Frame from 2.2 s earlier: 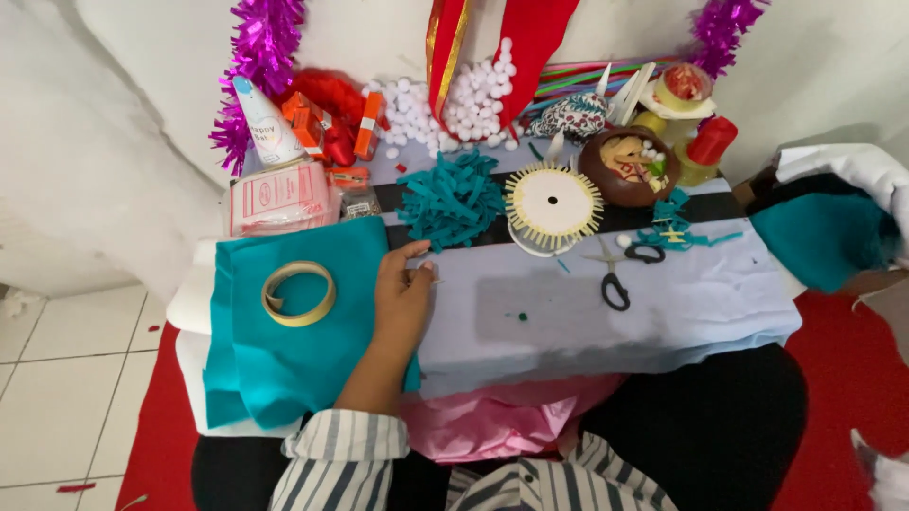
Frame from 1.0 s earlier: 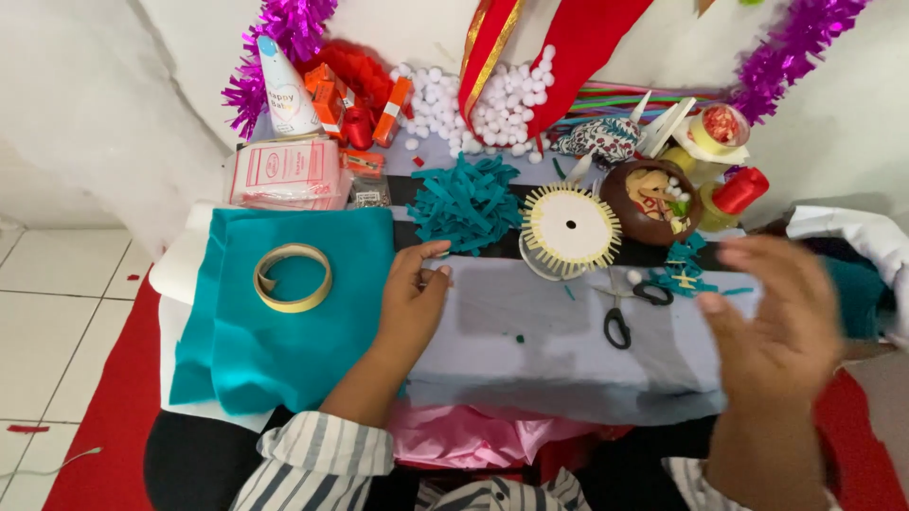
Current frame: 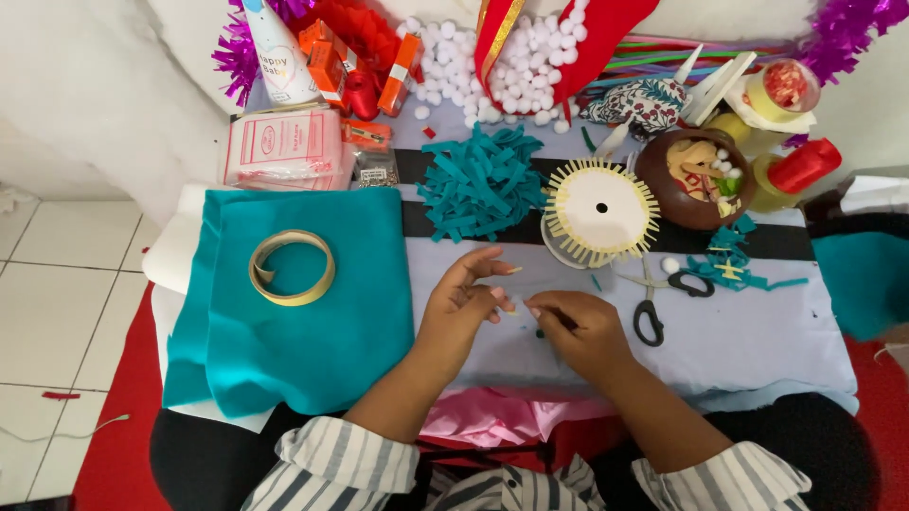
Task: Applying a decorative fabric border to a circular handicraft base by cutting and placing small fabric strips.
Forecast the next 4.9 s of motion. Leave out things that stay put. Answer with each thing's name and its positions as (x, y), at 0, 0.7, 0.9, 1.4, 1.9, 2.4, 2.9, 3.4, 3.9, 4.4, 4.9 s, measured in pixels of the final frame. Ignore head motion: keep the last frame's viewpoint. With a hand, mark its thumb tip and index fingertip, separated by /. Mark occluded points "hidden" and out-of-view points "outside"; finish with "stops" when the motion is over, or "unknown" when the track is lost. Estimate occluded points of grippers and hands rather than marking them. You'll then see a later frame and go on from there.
small teal fabric strip: hidden hidden hidden hidden hidden hidden hidden (551, 331) (546, 326) (540, 314) (542, 305)
left hand: (496, 290)/(498, 249) (496, 291)/(496, 249) (498, 292)/(496, 246) (506, 302)/(506, 246) (499, 302)/(502, 257) (483, 290)/(490, 259) (466, 288)/(471, 258) (541, 335)/(540, 310) (545, 332)/(542, 316) (535, 316)/(528, 309) (542, 325)/(532, 291)
right hand: (538, 306)/(530, 303) (536, 309)/(531, 305) (560, 295)/(552, 290) (561, 295)/(554, 292) (622, 264)/(617, 259) (545, 267)/(539, 267) (497, 205)/(496, 205) (554, 317)/(552, 306) (542, 317)/(550, 309) (548, 321)/(545, 310) (555, 310)/(551, 300)

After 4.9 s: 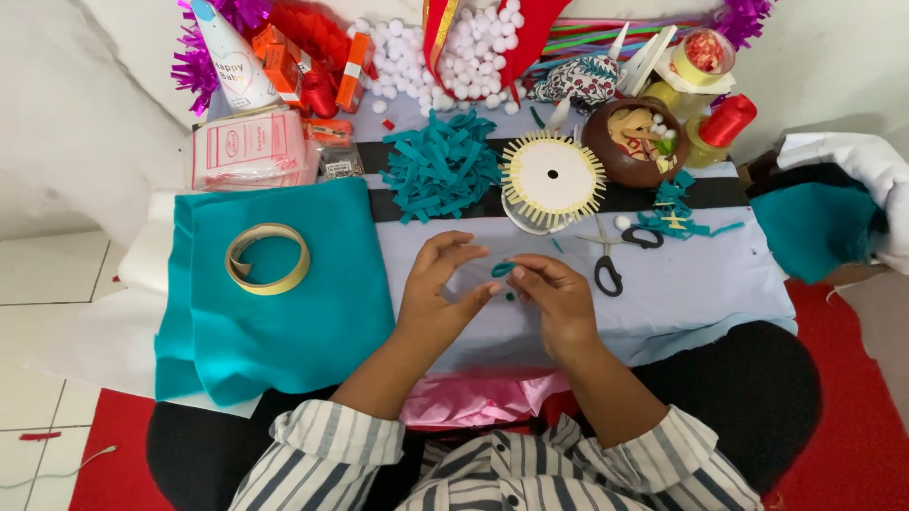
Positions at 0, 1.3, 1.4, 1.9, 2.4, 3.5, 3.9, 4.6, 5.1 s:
small teal fabric strip: (503, 268) (492, 273) (495, 275) (495, 275) (491, 276) (488, 278) (493, 276) (489, 274) (443, 268)
left hand: (501, 282)/(489, 251) (488, 281)/(487, 268) (490, 282)/(489, 269) (492, 284)/(491, 270) (492, 288)/(492, 273) (493, 288)/(494, 272) (484, 282)/(483, 269) (483, 276)/(484, 263) (432, 263)/(443, 246)
right hand: (515, 271)/(512, 263) (506, 278)/(509, 276) (502, 280)/(507, 277) (501, 275)/(507, 274) (499, 274)/(510, 265) (500, 280)/(497, 271) (502, 279)/(503, 268) (492, 283)/(501, 258) (499, 276)/(494, 271)

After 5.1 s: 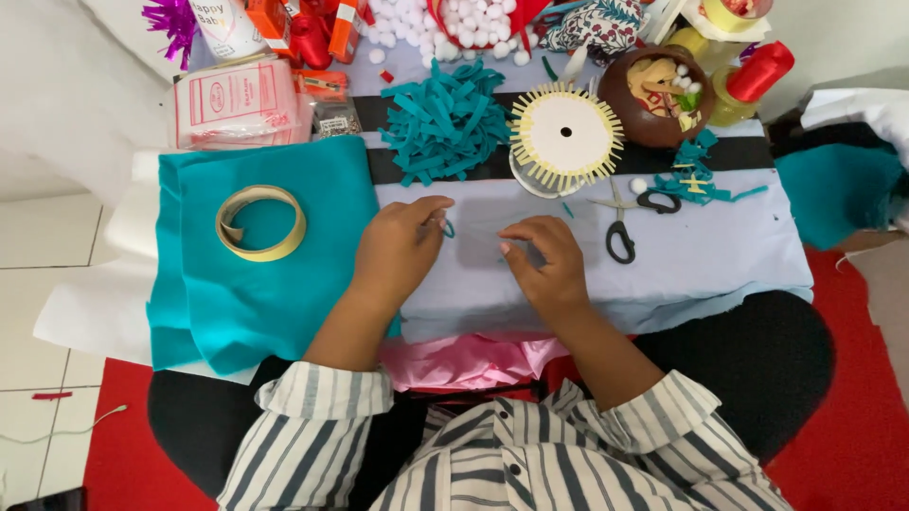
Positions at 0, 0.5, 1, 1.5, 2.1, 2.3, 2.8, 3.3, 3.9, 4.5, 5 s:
small teal fabric strip: hidden hidden hidden (444, 181) (506, 240) (513, 246) (508, 252) (497, 246) stops
left hand: (435, 223)/(448, 204) (418, 204)/(433, 176) (414, 162)/(403, 150) (443, 198)/(443, 189) (500, 255)/(499, 217) (507, 266)/(504, 214) (501, 261)/(499, 211) (490, 250)/(482, 201) (488, 248)/(482, 203) (505, 260)/(501, 214) (498, 258)/(491, 209)

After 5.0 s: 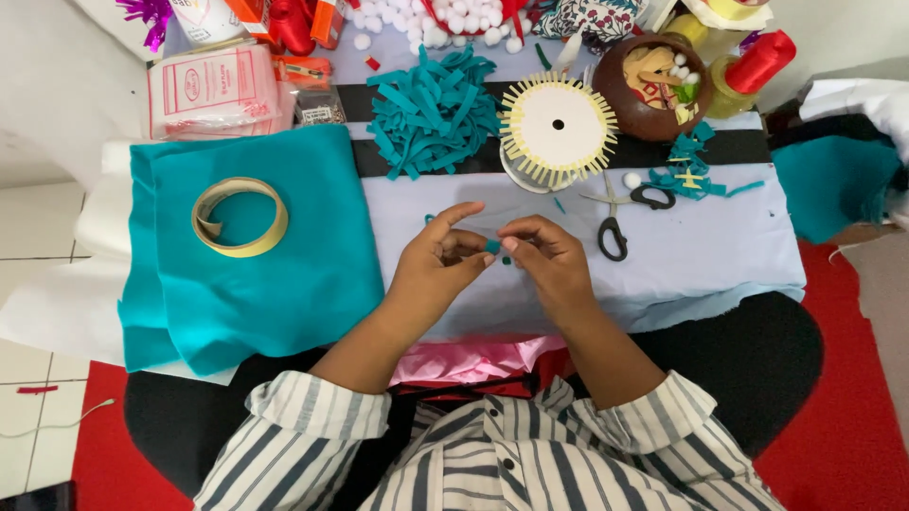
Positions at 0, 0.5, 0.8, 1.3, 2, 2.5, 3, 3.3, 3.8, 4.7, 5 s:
black-handled scissors: (619, 212) (619, 212) (619, 212) (619, 213) (608, 245) (552, 254) (541, 264) stops
small teal fabric strip: (493, 247) (491, 246) (484, 241) (487, 234) (468, 226) (477, 230) (486, 241) stops
left hand: (488, 260)/(481, 209) (489, 258)/(481, 207) (483, 252)/(470, 200) (486, 246)/(467, 187) (467, 233)/(450, 178) (478, 239)/(456, 173) (486, 252)/(456, 176) stops
right hand: (505, 243)/(501, 235) (499, 244)/(497, 241) (584, 237)/(586, 210) (617, 242)/(639, 200) (614, 257)/(611, 225) (567, 283)/(558, 237) (544, 287)/(541, 244) (543, 285)/(541, 242) (544, 285)/(540, 243) (553, 281)/(540, 243) (556, 281)/(541, 245)

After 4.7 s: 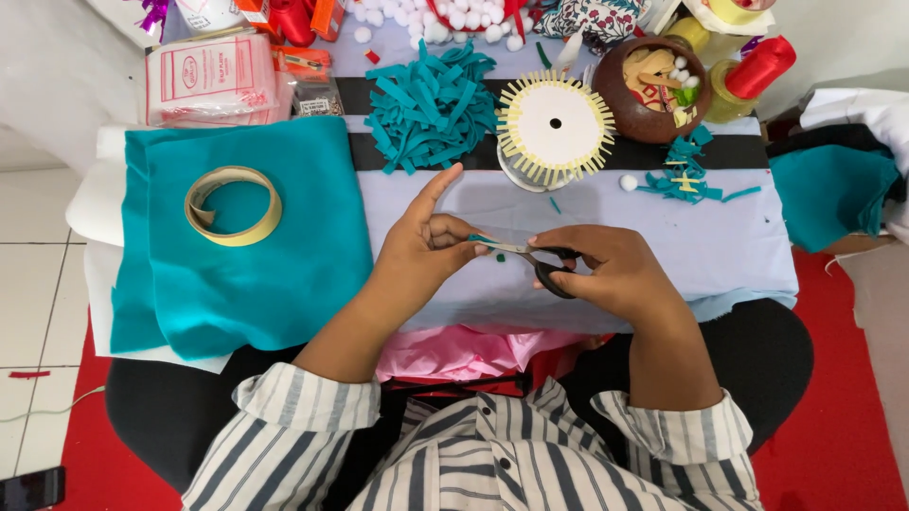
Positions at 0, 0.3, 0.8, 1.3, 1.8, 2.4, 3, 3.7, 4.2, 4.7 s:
black-handled scissors: (531, 254) (531, 254) (532, 256) (532, 256) (532, 258) (528, 258) (526, 259) (542, 242) (566, 230) (528, 252)
right hand: (547, 277)/(536, 239) (550, 277)/(537, 242) (553, 276)/(537, 243) (553, 274)/(535, 244) (555, 277)/(536, 240) (551, 276)/(531, 240) (551, 275)/(530, 238) (564, 260)/(543, 228) (574, 260)/(565, 217) (546, 278)/(527, 240)

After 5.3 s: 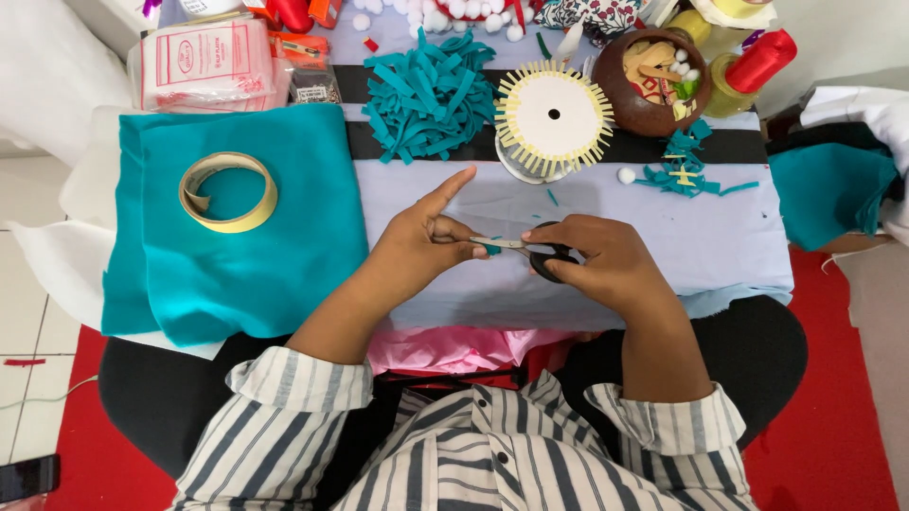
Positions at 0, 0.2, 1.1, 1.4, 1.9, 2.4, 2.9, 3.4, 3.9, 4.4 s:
black-handled scissors: (527, 247) (540, 237) (567, 229) (560, 226) stops
small teal fabric strip: (487, 246) (485, 243) (465, 212) (467, 213) (487, 242) (472, 232) (456, 209) (472, 225) (472, 229) (479, 230)
left hand: (481, 253)/(474, 168) (479, 252)/(471, 167) (461, 220)/(456, 167) (465, 223)/(454, 173) (487, 251)/(480, 198) (469, 241)/(457, 188) (450, 217)/(437, 174) (465, 233)/(462, 185) stops
right hand: (552, 262)/(527, 231) (559, 258)/(538, 223) (572, 256)/(567, 213) (548, 233)/(547, 219) (499, 240)/(503, 237) (497, 239)/(494, 231) (493, 236)/(492, 238) (489, 229)/(487, 233) stops

